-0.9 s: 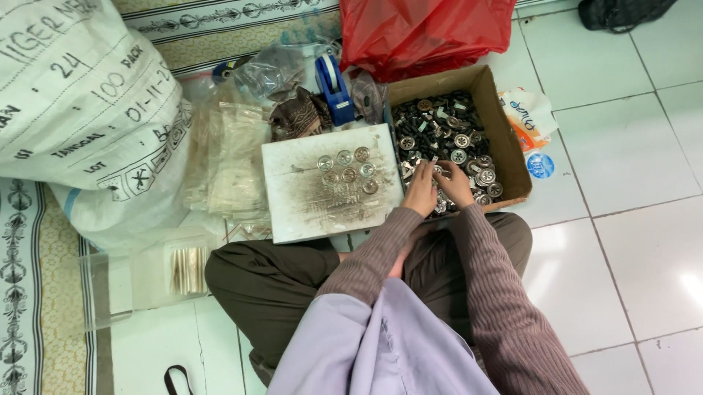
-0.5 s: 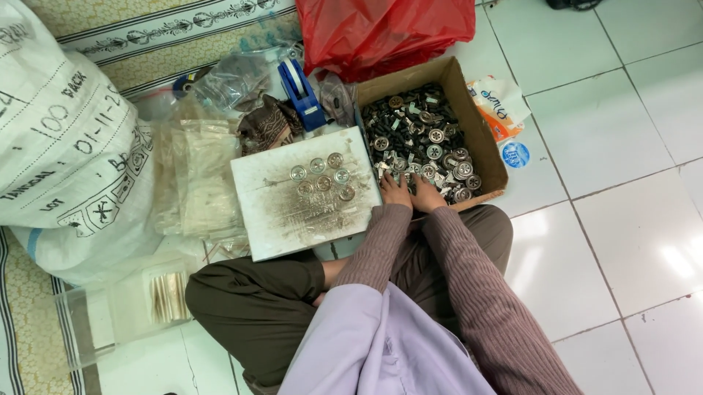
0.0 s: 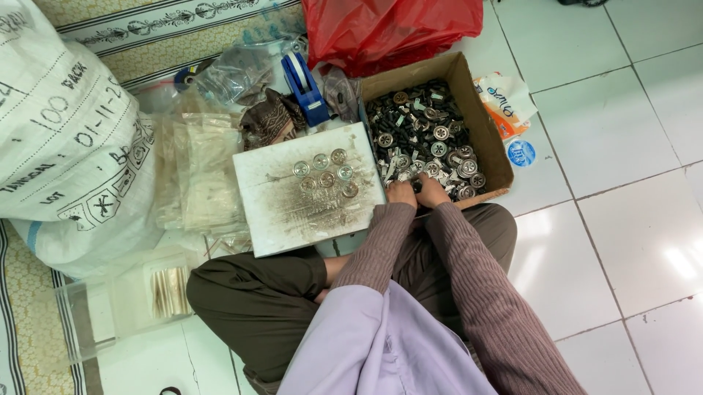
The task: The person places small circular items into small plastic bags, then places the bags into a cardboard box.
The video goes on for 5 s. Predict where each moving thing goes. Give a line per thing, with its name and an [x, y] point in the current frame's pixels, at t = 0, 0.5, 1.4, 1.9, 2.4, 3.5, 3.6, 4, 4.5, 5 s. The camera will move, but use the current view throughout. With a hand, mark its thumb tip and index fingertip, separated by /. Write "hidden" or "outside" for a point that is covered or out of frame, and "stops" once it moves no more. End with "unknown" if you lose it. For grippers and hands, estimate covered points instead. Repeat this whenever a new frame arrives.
round silver metal button: hidden [420, 164] [419, 165] [332, 193] [327, 201] stops
left hand: [406, 194]/[405, 187] [418, 166]/[416, 164] [415, 169]/[414, 162] [327, 203]/[329, 195] [329, 207]/[318, 197] [400, 201]/[401, 175] [399, 196]/[398, 176] [403, 180]/[403, 171] [405, 162]/[400, 155] [411, 171]/[409, 169]
right hand: [407, 195]/[417, 178] [420, 168]/[426, 163] [420, 171]/[421, 166] [340, 206]/[339, 187] [336, 212]/[342, 186] [401, 190]/[408, 170] [404, 190]/[410, 170] [412, 178]/[414, 176] [417, 168]/[415, 167] [416, 168]/[416, 163]

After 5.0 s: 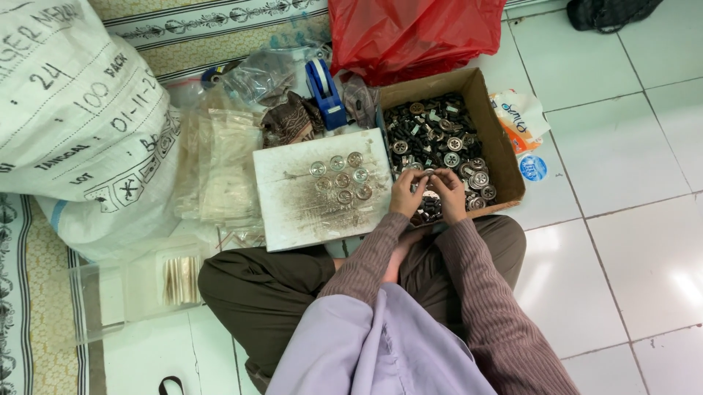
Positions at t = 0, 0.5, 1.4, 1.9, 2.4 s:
round silver metal button: [428, 173] [325, 198] [324, 201] stops
left hand: [426, 176]/[424, 175] [333, 198]/[327, 195] [325, 205]/[325, 194] [359, 184]/[353, 170] [415, 211]/[420, 188]
right hand: [431, 174]/[432, 170] [346, 204]/[343, 189] [335, 212]/[333, 193] [423, 165]/[421, 157] [414, 202]/[424, 186]

